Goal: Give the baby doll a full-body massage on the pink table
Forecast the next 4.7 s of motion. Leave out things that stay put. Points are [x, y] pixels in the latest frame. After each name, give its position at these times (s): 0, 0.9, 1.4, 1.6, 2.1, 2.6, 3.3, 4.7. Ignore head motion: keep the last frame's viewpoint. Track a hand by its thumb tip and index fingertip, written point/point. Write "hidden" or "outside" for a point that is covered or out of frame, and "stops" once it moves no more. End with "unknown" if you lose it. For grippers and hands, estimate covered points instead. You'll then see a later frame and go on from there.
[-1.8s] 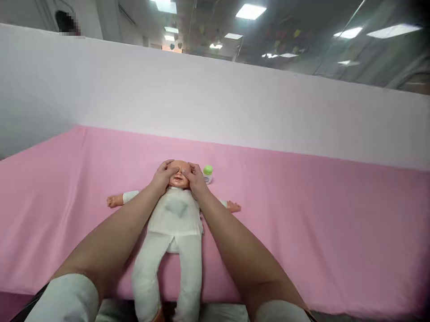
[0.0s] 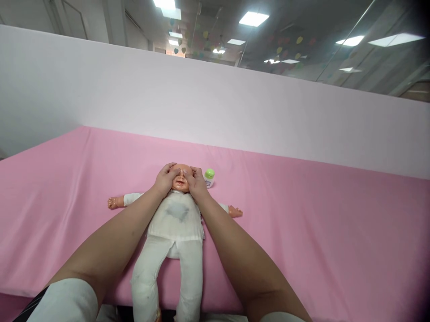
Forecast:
left hand: [180, 169]/[177, 165] [178, 187]/[175, 176] [174, 181]/[174, 176] [176, 183]/[175, 177] [174, 180]/[172, 180] [173, 180]/[171, 180] [171, 180]/[172, 180] [177, 184]/[171, 180]
right hand: [185, 172]/[189, 167] [176, 189]/[184, 174] [188, 181]/[187, 174] [181, 185]/[186, 178] [189, 180]/[188, 175] [186, 183]/[189, 180] [190, 181]/[189, 180] [182, 184]/[190, 183]

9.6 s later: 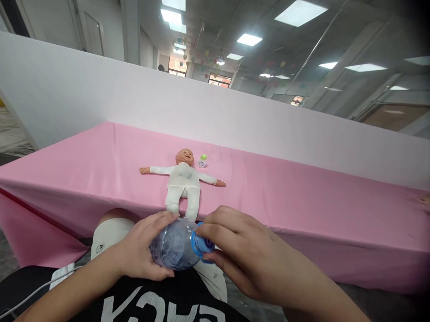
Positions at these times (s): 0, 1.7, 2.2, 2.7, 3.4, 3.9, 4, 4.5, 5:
clear plastic water bottle with blue handle: [177, 245] hidden [219, 257] [197, 249] [189, 246] [189, 246] stops
blue bottle cap: [207, 242] hidden [273, 252] [264, 221] [220, 242] [220, 240] [220, 240] [217, 238] [216, 233]
right hand: [210, 251]/[197, 242] [270, 276]/[267, 254] [269, 263]/[271, 240] [261, 233]/[259, 211] [219, 253]/[212, 235] [219, 249]/[211, 233] [214, 251]/[212, 232] [216, 246]/[208, 229] [213, 239]/[210, 227]

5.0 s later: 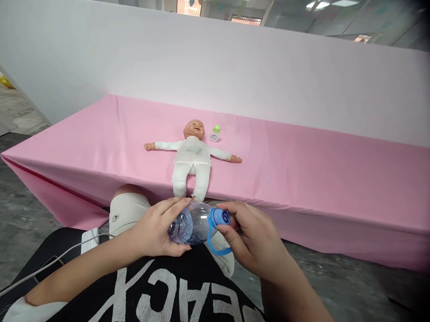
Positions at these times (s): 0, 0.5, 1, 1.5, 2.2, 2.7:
left hand: [187, 245]/[191, 199] [186, 239]/[190, 198] [180, 243]/[190, 196] [177, 242]/[193, 196] [179, 248]/[196, 200] [179, 247]/[197, 200]
right hand: [219, 223]/[216, 210] [219, 217]/[214, 209] [231, 221]/[213, 217] [228, 223]/[216, 212] [222, 230]/[219, 212] [227, 224]/[217, 223]

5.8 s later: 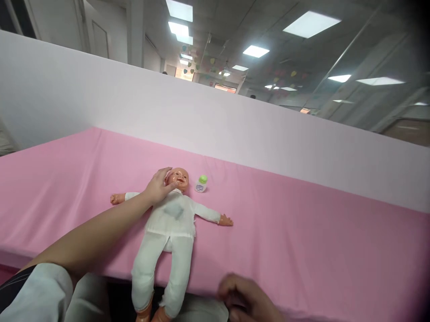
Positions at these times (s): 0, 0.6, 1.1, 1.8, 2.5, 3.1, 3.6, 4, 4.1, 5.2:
left hand: [177, 183]/[172, 169] [175, 184]/[173, 178] [171, 180]/[172, 178] [170, 180]/[172, 176] [172, 182]/[171, 177] [175, 185]/[170, 178] [171, 178]/[171, 176] [177, 186]/[172, 177] [176, 184]/[172, 177] [167, 177]/[168, 174]
right hand: [216, 298]/[214, 294] [175, 186]/[184, 175] [184, 182]/[184, 175] [182, 184]/[185, 177] [178, 185]/[181, 179] [174, 187]/[182, 180] [184, 183]/[184, 178] [176, 187]/[185, 181] [177, 187]/[184, 181] [188, 186]/[186, 184]

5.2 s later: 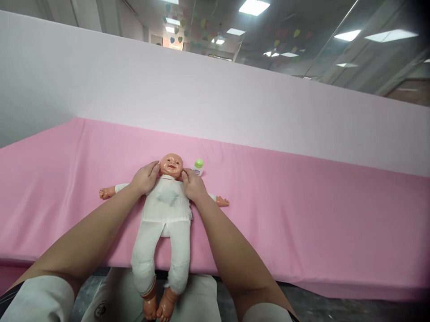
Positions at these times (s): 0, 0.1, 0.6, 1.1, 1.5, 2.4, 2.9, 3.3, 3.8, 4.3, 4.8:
left hand: [159, 165]/[161, 162] [158, 168]/[158, 164] [137, 189]/[141, 170] unknown
right hand: [183, 172]/[180, 170] [185, 175]/[183, 173] [213, 202]/[215, 188] [203, 168]/[200, 157] [201, 173]/[197, 161] [150, 233]/[148, 193] [156, 219]/[157, 183] [148, 243]/[147, 195] [149, 249]/[144, 200] [156, 218]/[158, 182] [166, 218]/[165, 210]

